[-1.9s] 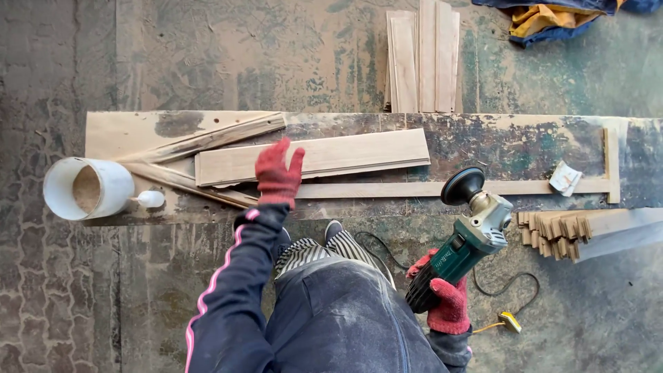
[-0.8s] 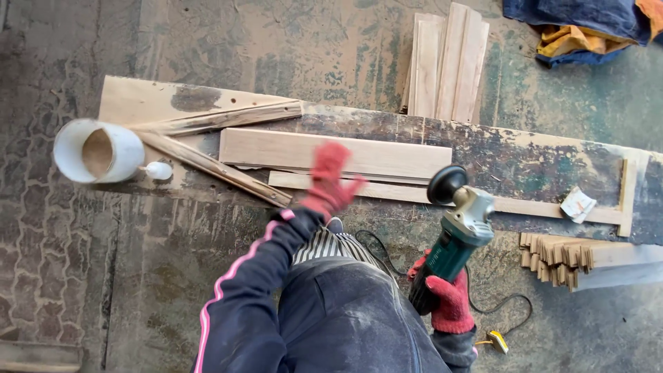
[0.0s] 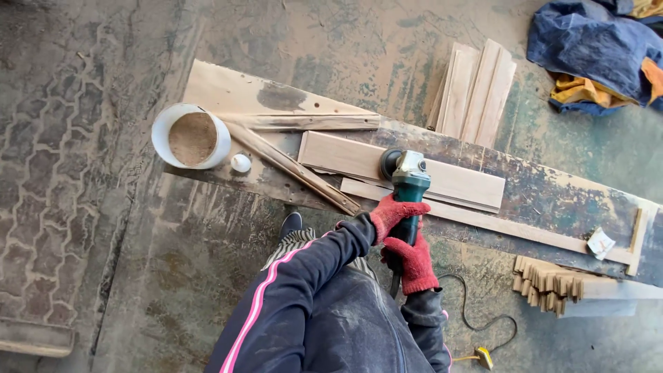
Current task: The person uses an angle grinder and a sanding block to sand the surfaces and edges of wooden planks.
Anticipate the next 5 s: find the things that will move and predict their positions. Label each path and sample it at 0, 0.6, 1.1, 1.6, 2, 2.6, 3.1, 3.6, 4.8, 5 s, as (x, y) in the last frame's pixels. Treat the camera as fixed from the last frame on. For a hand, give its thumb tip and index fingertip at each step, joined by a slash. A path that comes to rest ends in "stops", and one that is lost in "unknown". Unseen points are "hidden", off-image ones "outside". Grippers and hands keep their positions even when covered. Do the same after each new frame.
teal angle grinder: (407, 197) (408, 191) (407, 188) (391, 186) (368, 179) (335, 172) (327, 167) (364, 172) (373, 172) (350, 172)
left hand: (427, 209)/(416, 202) (422, 206)/(414, 199) (420, 202)/(414, 197) (405, 200)/(399, 195) (383, 192)/(379, 188) (352, 180)/(349, 178) (344, 172)/(341, 173) (382, 182)/(377, 182) (388, 181)/(383, 181) (366, 179)/(363, 180)
right hand: (384, 240)/(398, 236) (382, 231)/(397, 231) (382, 230)/(398, 229) (368, 230)/(385, 229) (351, 226)/(368, 225) (319, 220)/(339, 215) (315, 217)/(335, 211) (344, 220)/(363, 219) (355, 218)/(372, 216) (336, 221)/(354, 216)

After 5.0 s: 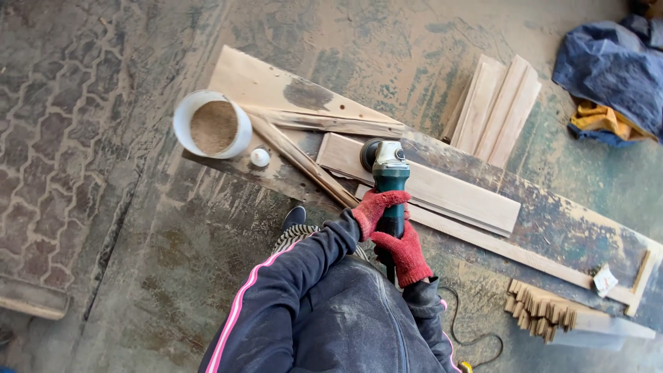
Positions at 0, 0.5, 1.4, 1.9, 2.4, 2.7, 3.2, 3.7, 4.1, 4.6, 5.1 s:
teal angle grinder: (390, 186) (353, 187) (352, 177) (365, 173) (420, 192) (415, 190) (361, 175) (397, 188) (398, 191) (354, 175) (396, 185)
left hand: (406, 197)/(399, 195) (372, 192)/(366, 192) (371, 182)/(366, 182) (383, 182)/(373, 180) (434, 206)/(425, 203) (431, 202)/(423, 201) (383, 181)/(375, 181) (414, 198)/(406, 197) (415, 203)/(407, 201) (373, 181)/(366, 182) (414, 197)/(406, 196)
right hand: (370, 234)/(387, 231) (338, 241)/(358, 231) (339, 230)/(359, 222) (349, 224)/(369, 219) (390, 233)/(405, 234) (389, 232)/(404, 233) (348, 226)/(366, 219) (375, 235)/(393, 233) (374, 238)/(392, 236) (339, 231)/(359, 222) (369, 235)/(388, 231)

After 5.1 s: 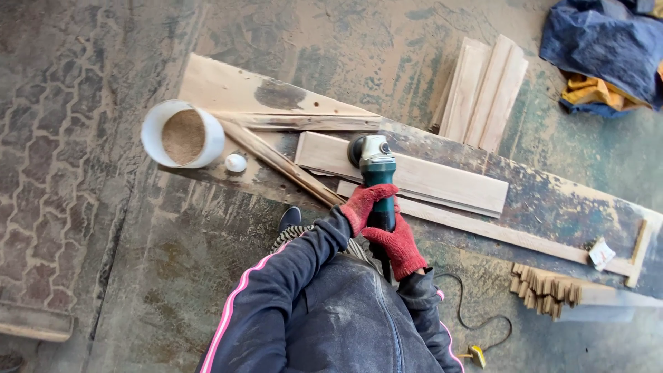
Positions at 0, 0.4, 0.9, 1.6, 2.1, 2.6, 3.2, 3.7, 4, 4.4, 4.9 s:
teal angle grinder: (378, 180) (438, 200) (418, 203) (359, 196) (396, 192) (431, 198) (388, 187) (388, 185) (407, 190) (365, 181) (406, 186)
left hand: (396, 189)/(390, 190) (452, 212)/(444, 210) (435, 215)/(426, 213) (382, 203)/(372, 201) (417, 202)/(407, 201) (447, 206)/(438, 206) (412, 189)/(403, 188) (416, 190)/(400, 190) (427, 197)/(415, 195) (389, 186)/(380, 184) (422, 191)/(415, 190)
right hand: (357, 233)/(376, 227) (408, 239)/(422, 240) (393, 248)/(408, 246) (342, 247)/(362, 237) (370, 241)/(388, 236) (407, 241)/(422, 240) (369, 239)/(388, 230) (367, 236)/(386, 229) (375, 238)/(394, 235) (350, 234)/(366, 224) (378, 229)/(394, 230)

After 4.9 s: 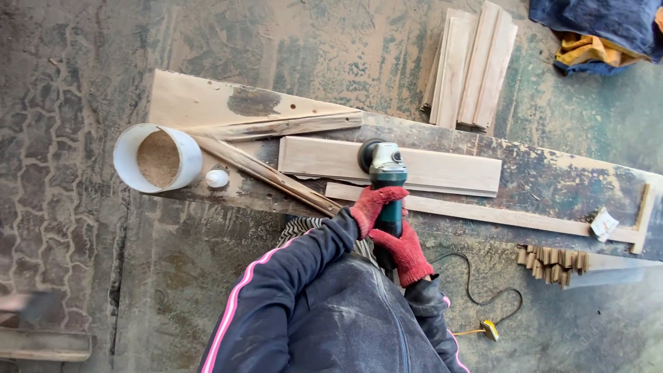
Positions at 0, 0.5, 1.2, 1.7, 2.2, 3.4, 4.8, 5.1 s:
teal angle grinder: (387, 188) (358, 185) (357, 196) (319, 188) (380, 181) (319, 179) (417, 185) (393, 182)
left hand: (404, 192)/(397, 189) (378, 187)/(370, 185) (374, 201)/(368, 196) (339, 186)/(336, 184) (397, 185)/(390, 184) (341, 178)/(336, 178) (434, 191)/(425, 189) (411, 186)/(403, 185)
right hand: (364, 235)/(381, 232) (343, 238)/(360, 226) (340, 251)/(357, 238) (314, 242)/(331, 226) (358, 230)/(375, 226) (311, 236)/(330, 223) (390, 228)/(403, 225) (374, 230)/(387, 225)

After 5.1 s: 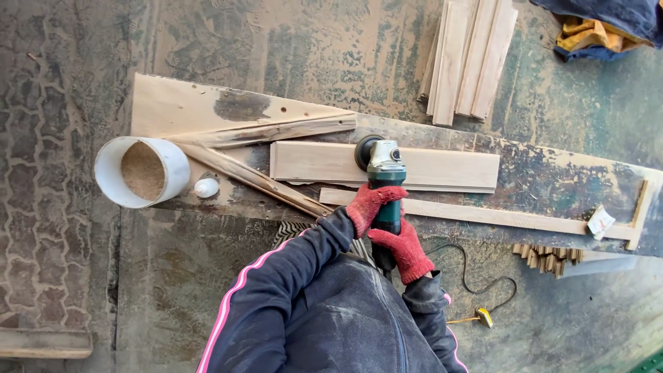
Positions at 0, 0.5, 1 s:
teal angle grinder: (386, 186) (408, 189) (396, 192)
left hand: (405, 192)/(397, 190) (425, 194)/(415, 190) (418, 202)/(407, 196)
right hand: (365, 235)/(379, 229) (379, 233)/(391, 229) (370, 240)/(384, 232)

